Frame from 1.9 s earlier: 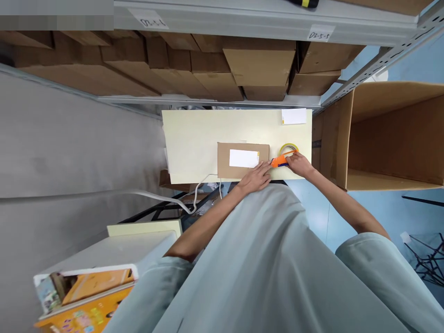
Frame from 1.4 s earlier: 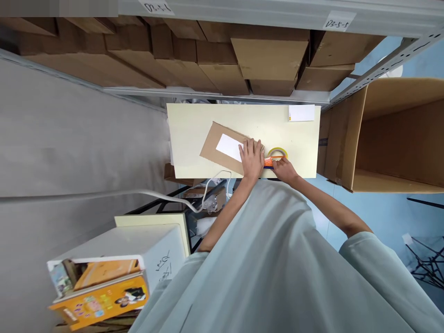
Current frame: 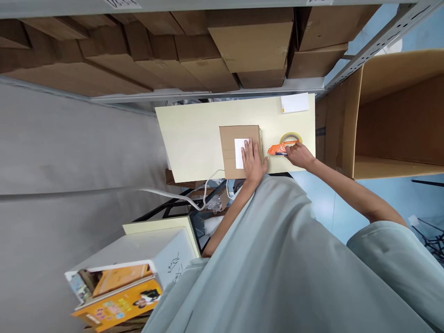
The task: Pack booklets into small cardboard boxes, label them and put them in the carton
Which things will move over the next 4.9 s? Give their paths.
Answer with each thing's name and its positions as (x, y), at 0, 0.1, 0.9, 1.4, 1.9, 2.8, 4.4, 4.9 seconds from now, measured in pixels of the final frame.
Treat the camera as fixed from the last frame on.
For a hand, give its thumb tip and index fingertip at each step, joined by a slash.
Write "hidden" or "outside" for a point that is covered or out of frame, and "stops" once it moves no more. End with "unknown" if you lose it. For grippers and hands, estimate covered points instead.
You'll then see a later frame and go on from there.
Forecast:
small cardboard box with white label: (240, 151) (240, 152) (241, 152) (241, 152) (233, 156) (233, 156) (240, 151) (256, 140)
orange and blue tape dispenser: (284, 147) (287, 151) (295, 135) (289, 119) (277, 94) outside hidden outside
left hand: (267, 156)/(257, 140) (269, 157)/(256, 140) (268, 159)/(258, 141) (266, 160)/(259, 141) (268, 124)/(267, 100) (195, 71)/(187, 38) (236, 155)/(233, 148) (250, 157)/(244, 148)
right hand: (285, 156)/(288, 150) (288, 159)/(291, 154) (295, 145)/(299, 139) (283, 128)/(291, 125) (274, 110)/(285, 93) outside unknown

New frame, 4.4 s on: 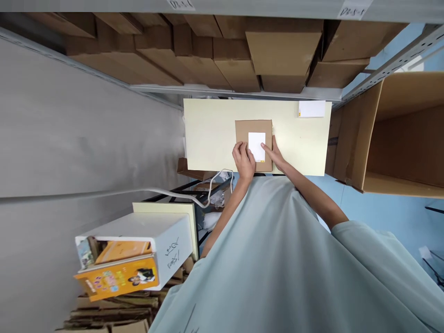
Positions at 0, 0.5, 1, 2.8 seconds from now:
small cardboard box with white label: (254, 145) (271, 136) (268, 137) (392, 166)
left hand: (250, 149)/(248, 143) (262, 154)/(257, 145) (264, 134)/(244, 119) (349, 139)/(340, 128)

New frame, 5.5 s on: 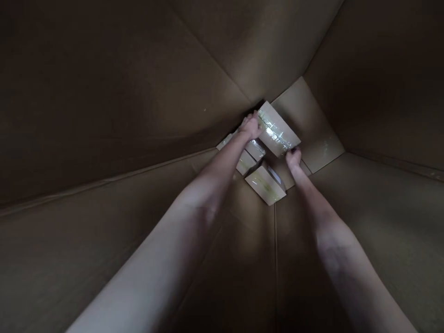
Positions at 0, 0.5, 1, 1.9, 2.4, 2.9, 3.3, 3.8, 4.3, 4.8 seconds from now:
left hand: (263, 127)/(259, 112) (263, 157)/(263, 153) (294, 195)/(296, 195) unknown
right hand: (287, 145)/(289, 143) (276, 146)/(276, 145) unknown

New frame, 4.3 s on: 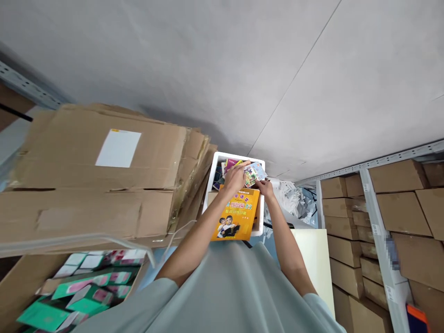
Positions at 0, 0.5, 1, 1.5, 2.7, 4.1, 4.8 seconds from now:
small light blue illustrated booklet with pink back: (253, 174) (257, 175) (288, 194) (314, 258) outside outside outside
left hand: (244, 173)/(249, 167) (247, 175)/(251, 169) (267, 191)/(269, 185) (310, 251)/(307, 247) (369, 327)/(360, 317) (383, 330)/(372, 317) outside
right hand: (253, 177)/(255, 185) (259, 177)/(262, 184) (292, 205)/(291, 210) (325, 273)/(317, 272) outside outside outside

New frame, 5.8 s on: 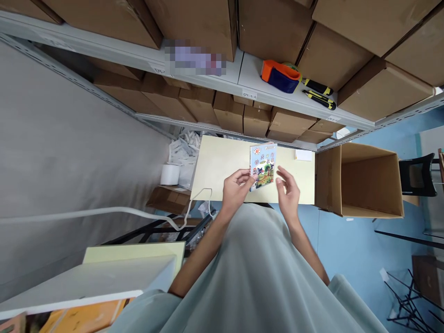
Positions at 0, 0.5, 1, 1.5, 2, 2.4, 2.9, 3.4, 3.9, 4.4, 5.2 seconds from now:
small light blue illustrated booklet with pink back: (263, 166) (268, 176) (270, 177) (268, 169) (264, 177) (261, 174) (260, 171) (262, 173) (262, 174) (262, 171) (255, 174)
left hand: (259, 175)/(254, 173) (254, 178)/(251, 171) (257, 183)/(255, 180) (266, 186)/(268, 182) (251, 178)/(250, 170) (247, 174)/(249, 172) (248, 174)/(243, 169) (248, 173)/(248, 172) (248, 173)/(252, 171) (265, 184)/(262, 176) (264, 187)/(259, 183)
right hand: (277, 178)/(278, 167) (274, 179)/(268, 176) (276, 180)/(271, 175) (264, 186)/(266, 174) (272, 178)/(268, 175) (269, 178)/(265, 174) (273, 174)/(274, 162) (274, 177)/(269, 177) (278, 176)/(272, 172) (266, 187)/(272, 168) (254, 200)/(261, 173)

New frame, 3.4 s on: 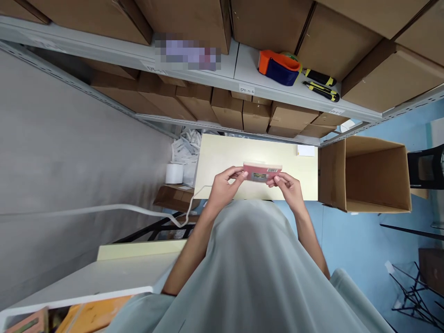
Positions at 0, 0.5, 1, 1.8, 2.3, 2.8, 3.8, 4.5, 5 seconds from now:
small light blue illustrated booklet with pink back: (262, 172) (262, 174) (262, 170) (255, 174) (261, 177) (260, 179) (255, 173) (248, 172) (241, 176)
left hand: (247, 173)/(248, 172) (247, 173)/(252, 170) (265, 184)/(262, 176) (264, 188)/(259, 183) (244, 183)/(245, 185) (244, 186)/(246, 188) (253, 180)/(251, 180) (236, 174)/(234, 179) (244, 181)/(241, 180)
right hand: (275, 177)/(270, 176) (279, 175)/(272, 170) (266, 186)/(272, 167) (255, 201)/(260, 173) (277, 189)/(283, 167) (276, 190)/(281, 168) (264, 184)/(262, 168) (263, 179)/(264, 162) (245, 184)/(249, 169)

